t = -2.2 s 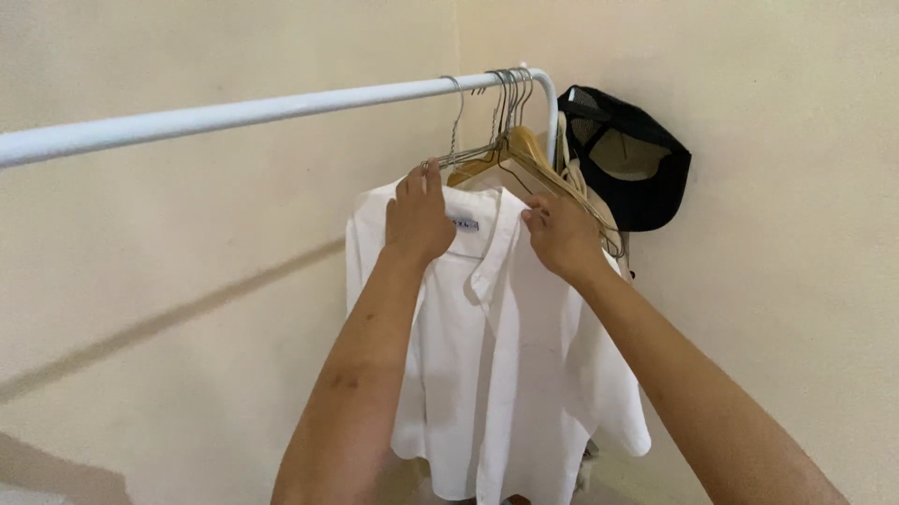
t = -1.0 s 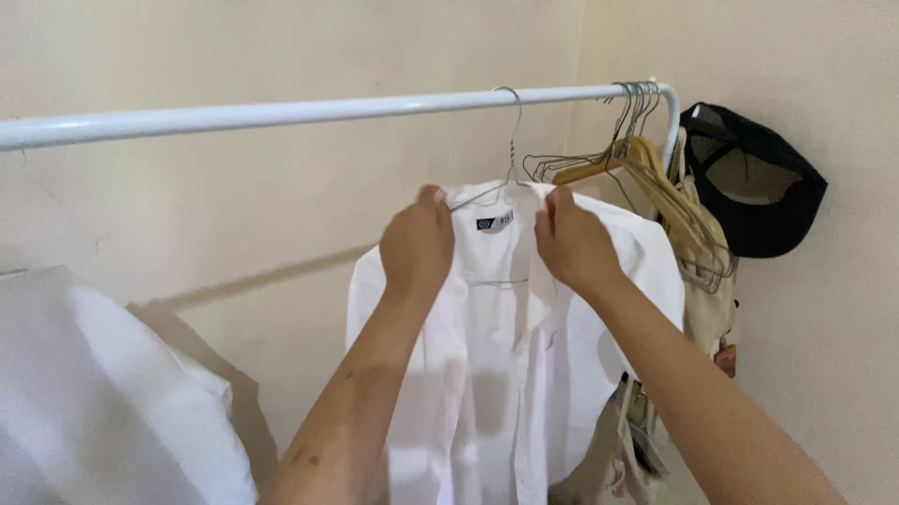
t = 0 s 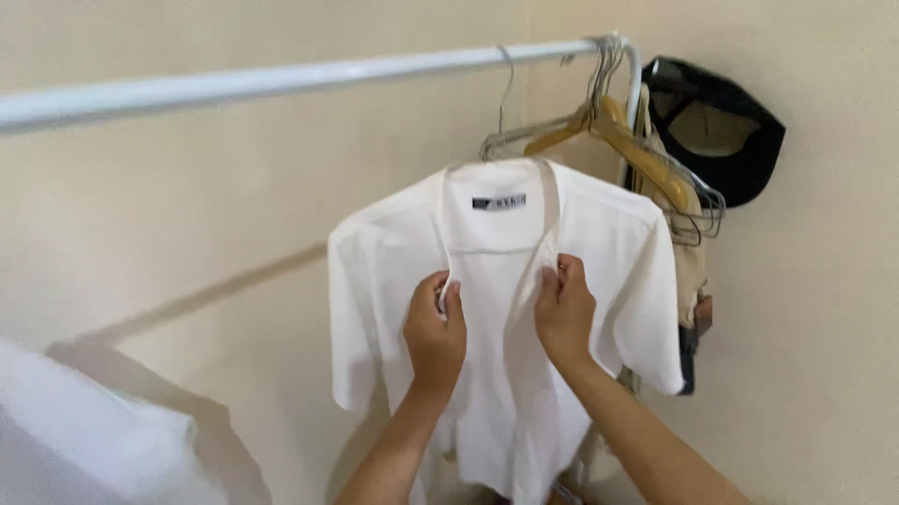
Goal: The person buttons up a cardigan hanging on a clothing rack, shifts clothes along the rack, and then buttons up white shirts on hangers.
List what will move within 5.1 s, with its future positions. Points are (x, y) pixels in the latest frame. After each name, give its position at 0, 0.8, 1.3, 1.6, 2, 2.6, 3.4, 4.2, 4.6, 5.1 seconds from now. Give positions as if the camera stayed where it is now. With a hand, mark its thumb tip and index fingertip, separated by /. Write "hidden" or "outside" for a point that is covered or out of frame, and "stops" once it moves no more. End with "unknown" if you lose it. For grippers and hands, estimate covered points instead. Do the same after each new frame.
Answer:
white short-sleeved shirt on a wire hanger: (499, 323) (485, 318) (502, 317) (512, 320) (512, 320) (504, 318) (513, 308) (515, 310) (508, 314) (494, 304)
left hand: (451, 282)/(444, 270) (484, 278)/(473, 261) (474, 270)/(472, 262) (470, 269)/(468, 265) (479, 271)/(480, 271) (485, 261)/(484, 262) (486, 257)/(487, 259) (481, 253)/(484, 256) (488, 258)/(475, 249) (481, 297)/(473, 286)
right hand: (545, 266)/(552, 261) (500, 273)/(499, 275) (492, 274)/(495, 274) (486, 280)/(489, 282) (490, 275)/(491, 275) (495, 269)/(494, 268) (494, 271)/(498, 263) (497, 268)/(498, 258) (509, 259)/(504, 261) (505, 274)/(503, 275)

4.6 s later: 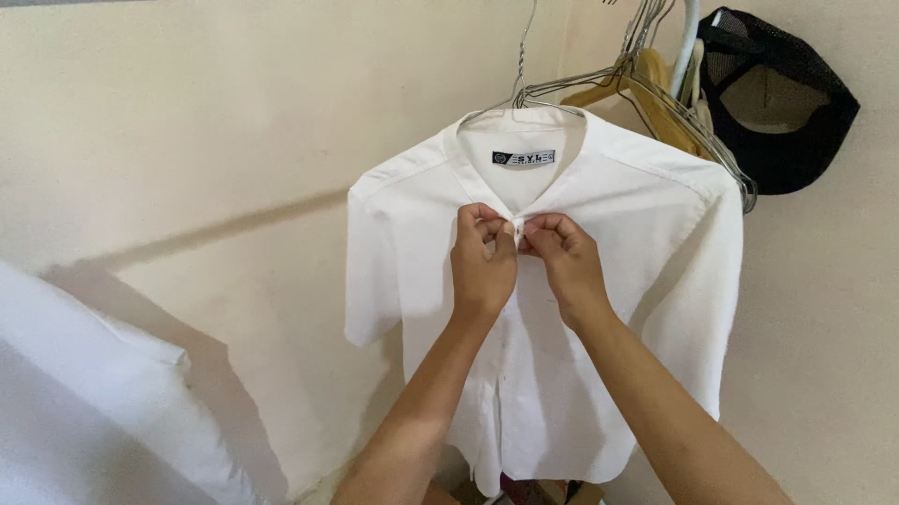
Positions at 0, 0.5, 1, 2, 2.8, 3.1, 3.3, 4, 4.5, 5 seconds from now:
white short-sleeved shirt on a wire hanger: (527, 288) (511, 276) (510, 269) (497, 277) (493, 279) (496, 279) stops
left hand: (509, 226)/(495, 215) (499, 267)/(490, 255) (494, 270)/(490, 268) (486, 306)/(481, 305) (487, 302)/(487, 304) (489, 302)/(489, 306) (493, 305)/(494, 307) (499, 298)/(498, 305) (490, 297)/(493, 296) (489, 293)/(491, 296)
right hand: (532, 228)/(526, 231) (526, 245)/(525, 246) (511, 278)/(521, 268) (498, 306)/(501, 303) (500, 314)/(501, 304) (503, 314)/(502, 301) (510, 316)/(504, 306) (502, 315)/(509, 311) (503, 310)/(505, 306) (499, 312)/(504, 306)

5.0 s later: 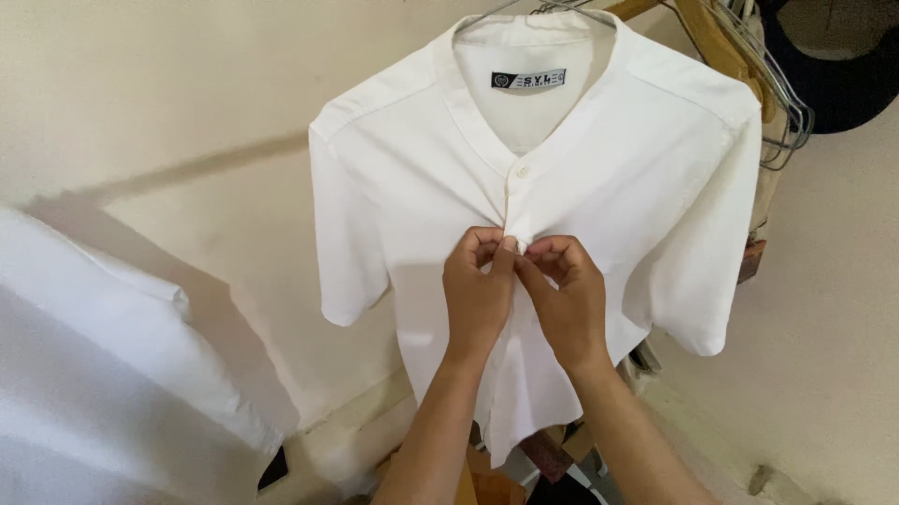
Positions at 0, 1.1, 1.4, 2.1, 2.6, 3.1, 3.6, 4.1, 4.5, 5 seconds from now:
white short-sleeved shirt on a wire hanger: (523, 227) (517, 226) (511, 210) (520, 223) (520, 223) (513, 227) (507, 223) (501, 228) stops
left hand: (510, 238)/(511, 243) (486, 270)/(497, 259) (479, 261)/(473, 241) (494, 254)/(490, 248) (491, 284)/(485, 277) (501, 300)/(498, 295) (496, 304)/(498, 299) (489, 300)/(494, 295) (496, 296)/(493, 297) (486, 292)/(488, 294)
right hand: (520, 260)/(526, 254) (497, 272)/(506, 263) (498, 285)/(508, 270) (496, 228)/(518, 233) (520, 279)/(526, 276) (512, 307)/(517, 303) (511, 310)/(512, 304) (510, 311)/(508, 301) (502, 307)/(505, 302) (500, 306)/(503, 301)

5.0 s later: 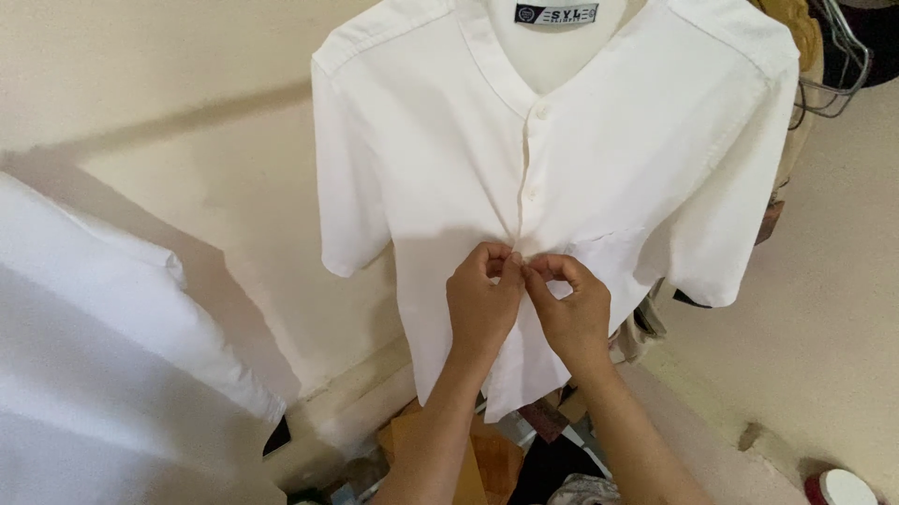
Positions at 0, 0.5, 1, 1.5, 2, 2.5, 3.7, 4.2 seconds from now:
left hand: (515, 255)/(516, 258) (518, 262)/(511, 251) (511, 276)/(511, 266) (512, 291)/(500, 278) (522, 292)/(516, 292) (525, 295)/(521, 296) (532, 302)/(524, 306) (524, 298)/(524, 300)
right hand: (528, 272)/(531, 266) (543, 276)/(536, 274) (531, 295)/(534, 293) (531, 299)/(534, 296) (534, 299)/(537, 296) (535, 301)/(533, 298) (532, 309)/(534, 307) (530, 310)/(533, 306)

